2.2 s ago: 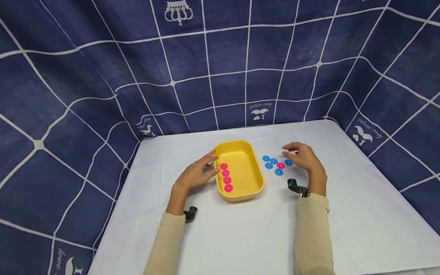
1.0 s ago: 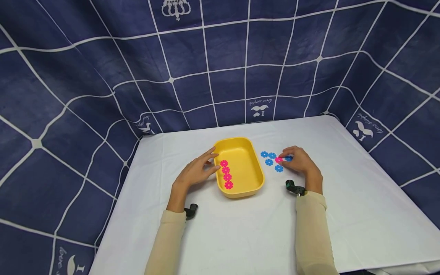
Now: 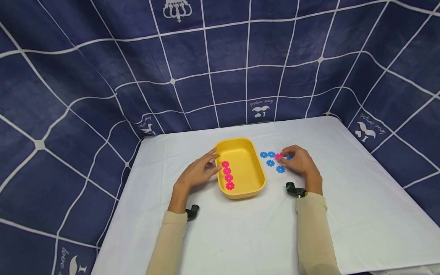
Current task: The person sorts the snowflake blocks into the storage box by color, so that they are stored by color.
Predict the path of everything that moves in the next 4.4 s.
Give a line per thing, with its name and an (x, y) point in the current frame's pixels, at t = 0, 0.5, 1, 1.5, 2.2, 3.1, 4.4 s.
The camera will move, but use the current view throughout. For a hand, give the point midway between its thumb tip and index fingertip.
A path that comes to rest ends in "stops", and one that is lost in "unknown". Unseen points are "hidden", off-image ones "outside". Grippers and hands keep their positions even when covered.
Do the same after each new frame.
pink snowflake block: (279, 157) (284, 148) (287, 142) (289, 138) (279, 136) (254, 133) (235, 140)
right hand: (280, 157) (284, 149) (288, 143) (290, 140) (280, 137) (255, 134) (235, 140)

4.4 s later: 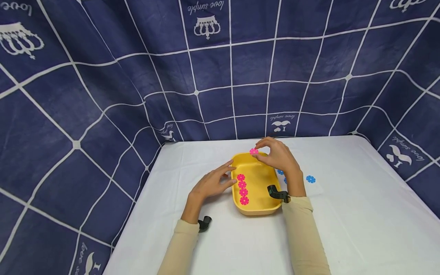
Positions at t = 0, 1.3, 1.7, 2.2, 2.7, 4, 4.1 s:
pink snowflake block: (254, 152) (240, 159) (238, 164) (239, 170) stops
right hand: (253, 153) (238, 161) (237, 166) (237, 172) (238, 172) (239, 164) (239, 164)

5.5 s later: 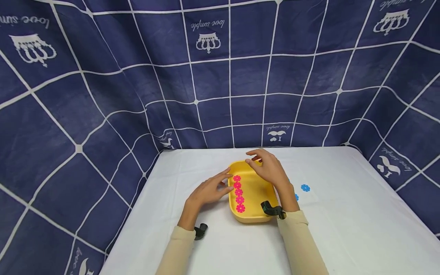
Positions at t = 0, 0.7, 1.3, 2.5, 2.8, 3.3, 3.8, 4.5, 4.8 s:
right hand: (245, 159) (266, 151) (286, 149) (299, 156) (291, 161) (281, 175) (277, 180) stops

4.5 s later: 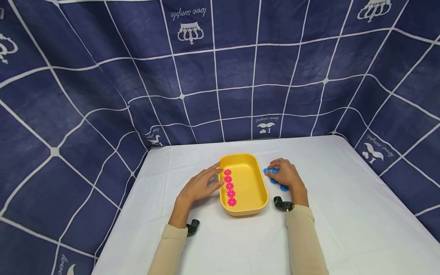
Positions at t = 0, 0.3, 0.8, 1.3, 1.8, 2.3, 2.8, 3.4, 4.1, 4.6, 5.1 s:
blue snowflake block: (267, 170) (268, 167) (272, 159) (275, 153) (279, 149) (277, 149) (268, 147) (252, 146) (240, 149) (238, 153) (235, 158)
right hand: (267, 173) (267, 170) (271, 161) (276, 154) (279, 151) (277, 151) (268, 148) (252, 148) (239, 151) (236, 155) (234, 160)

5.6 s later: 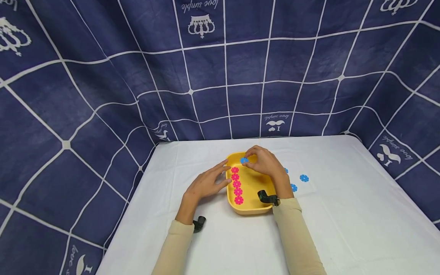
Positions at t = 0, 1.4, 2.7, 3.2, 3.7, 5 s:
blue snowflake block: (244, 160) (242, 167) stops
right hand: (242, 163) (240, 170) (237, 170) (237, 167) (239, 164) (258, 151)

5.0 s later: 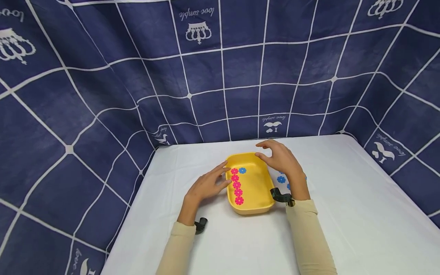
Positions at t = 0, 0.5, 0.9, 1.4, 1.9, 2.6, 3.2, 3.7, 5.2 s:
blue snowflake block: (283, 171) (283, 171) (283, 171) (283, 171) (283, 171) (283, 169) (282, 169) (283, 166) (288, 151)
right hand: (256, 152) (272, 147) (286, 145) (285, 155) (283, 160) (282, 170) (282, 170) (283, 167) (288, 152)

